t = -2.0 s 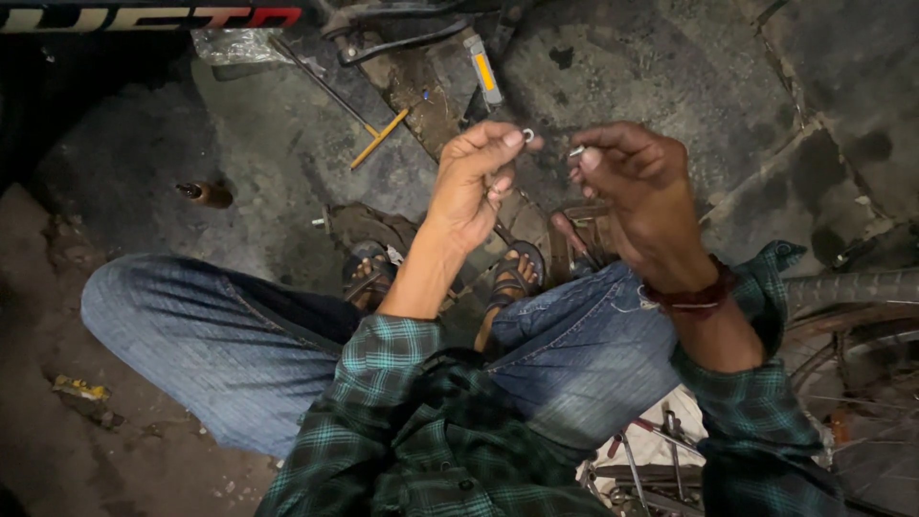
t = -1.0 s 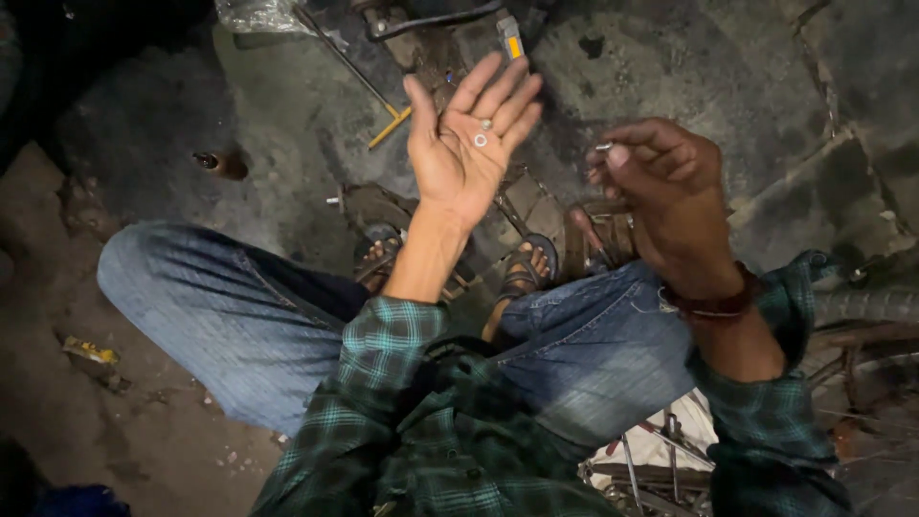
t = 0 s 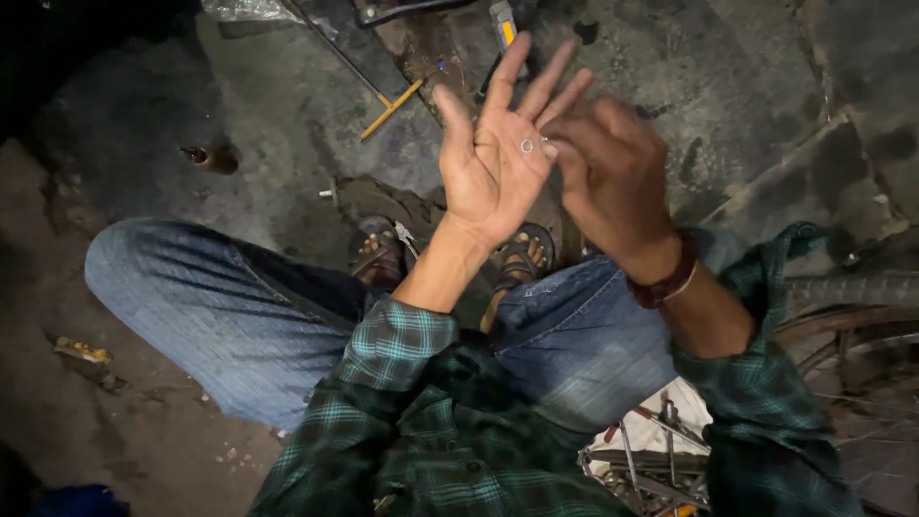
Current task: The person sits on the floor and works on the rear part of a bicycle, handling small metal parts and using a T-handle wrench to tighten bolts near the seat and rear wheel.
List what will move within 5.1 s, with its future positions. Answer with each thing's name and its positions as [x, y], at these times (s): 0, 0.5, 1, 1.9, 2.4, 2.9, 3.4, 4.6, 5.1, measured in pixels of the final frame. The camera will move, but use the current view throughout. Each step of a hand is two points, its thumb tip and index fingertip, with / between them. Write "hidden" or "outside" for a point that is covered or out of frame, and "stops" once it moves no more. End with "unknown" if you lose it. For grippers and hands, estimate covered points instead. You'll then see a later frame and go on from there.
small metal washer: [527, 146] [502, 143] [510, 149] [553, 127] [559, 134] stops
small silver bolt: [547, 142] [518, 162] [505, 168] [582, 126] [570, 131] [561, 136] stops
left hand: [428, 91]/[524, 34] [392, 100]/[487, 20] [397, 104]/[502, 26] [550, 135]/[548, 114] [559, 146]/[547, 121] [558, 149]/[553, 124] [552, 141]/[549, 119] [562, 146]/[554, 123] [557, 146]/[563, 117]
right hand: [556, 143]/[549, 129] [525, 167]/[523, 150] [533, 161]/[519, 145] [592, 122]/[573, 116] [582, 133]/[574, 110] [576, 140]/[581, 118] [574, 132]/[561, 134] [576, 135]/[564, 143] [576, 134]/[565, 149]

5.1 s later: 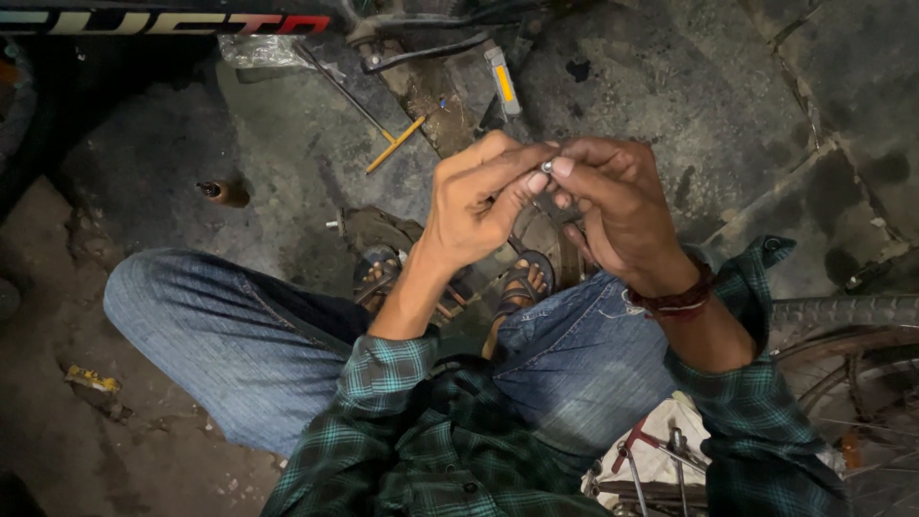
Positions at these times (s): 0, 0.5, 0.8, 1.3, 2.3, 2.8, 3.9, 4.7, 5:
small metal washer: [547, 167] [547, 168] [543, 172] [548, 178] [550, 171] [545, 175] [532, 151] [527, 147] [525, 148]
left hand: [544, 176]/[548, 150] [543, 177]/[542, 155] [545, 184]/[539, 160] [547, 185]/[543, 164] [548, 175]/[547, 158] [543, 181]/[545, 163] [528, 163]/[526, 133] [523, 156]/[524, 135] [521, 157]/[522, 136]
right hand: [561, 165]/[552, 179] [561, 167]/[554, 175] [557, 174]/[557, 178] [561, 178]/[567, 167] [565, 175]/[566, 141] [562, 182]/[563, 136] [546, 178]/[543, 144] [538, 183]/[536, 139] [537, 183]/[533, 140]

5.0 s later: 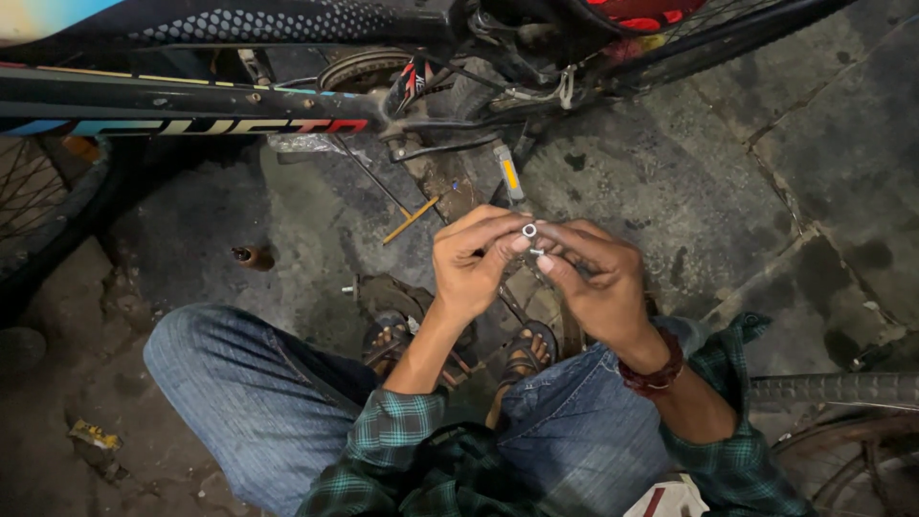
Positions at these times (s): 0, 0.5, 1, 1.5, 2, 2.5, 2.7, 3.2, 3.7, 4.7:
small metal washer: [528, 230] [529, 231] [529, 231] [526, 231] [516, 224] [512, 217] [503, 213] hidden hidden hidden
small silver bolt: [537, 253] [537, 253] [537, 252] [541, 250] [540, 248] [541, 244] [548, 237] hidden hidden hidden
left hand: [525, 236]/[526, 220] [527, 239]/[520, 215] [528, 240]/[521, 220] [526, 239]/[517, 224] [517, 232]/[507, 218] [508, 222]/[503, 207] [500, 215]/[495, 207] [298, 156]/[294, 158] [339, 140]/[338, 136] outside
right hand: [539, 258]/[536, 223] [539, 259]/[535, 223] [540, 259]/[537, 224] [543, 256]/[543, 217] [544, 255]/[542, 220] [544, 251]/[541, 215] [555, 243]/[548, 223] [746, 104]/[746, 109] outside outside

